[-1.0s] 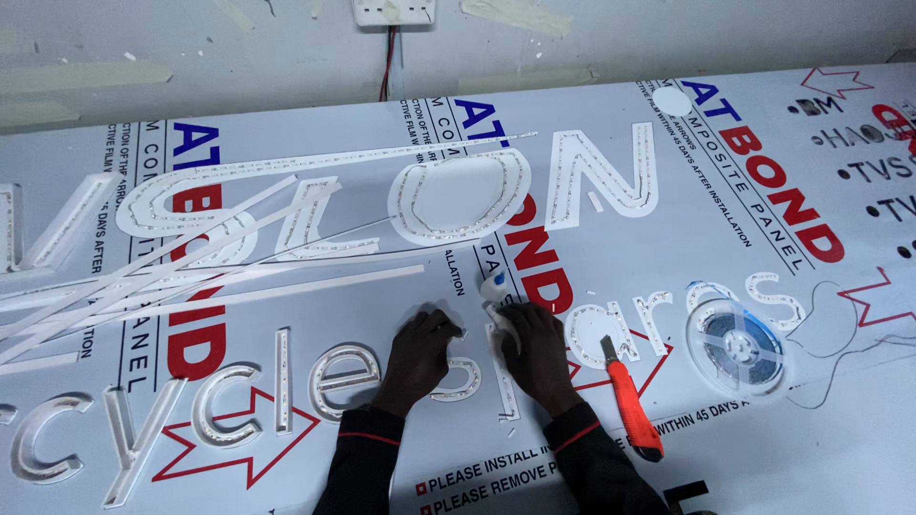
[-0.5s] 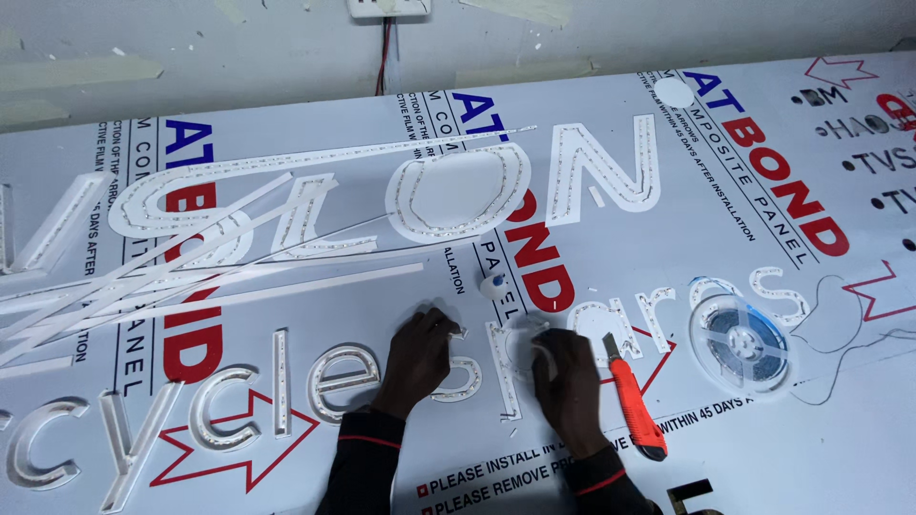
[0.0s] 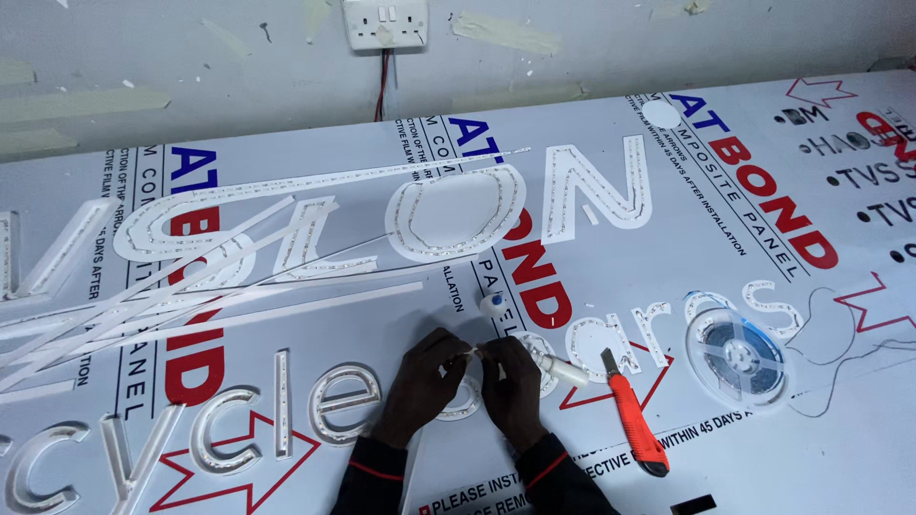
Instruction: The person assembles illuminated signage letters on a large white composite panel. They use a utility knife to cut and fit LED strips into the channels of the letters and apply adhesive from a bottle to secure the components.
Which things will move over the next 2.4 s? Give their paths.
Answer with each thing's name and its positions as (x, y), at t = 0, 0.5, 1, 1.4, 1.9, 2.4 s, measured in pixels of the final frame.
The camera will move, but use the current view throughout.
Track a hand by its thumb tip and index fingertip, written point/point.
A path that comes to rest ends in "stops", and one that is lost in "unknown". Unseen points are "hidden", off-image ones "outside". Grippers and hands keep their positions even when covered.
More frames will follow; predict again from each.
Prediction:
left hand: (466, 356)/(474, 355) (456, 352)/(465, 350) (444, 357)/(453, 356) (450, 356)/(458, 353) stops
right hand: (482, 354)/(477, 350) (473, 357)/(469, 355) (487, 364)/(479, 355) (485, 362)/(477, 354) (489, 360)/(482, 350) (492, 311)/(519, 278)

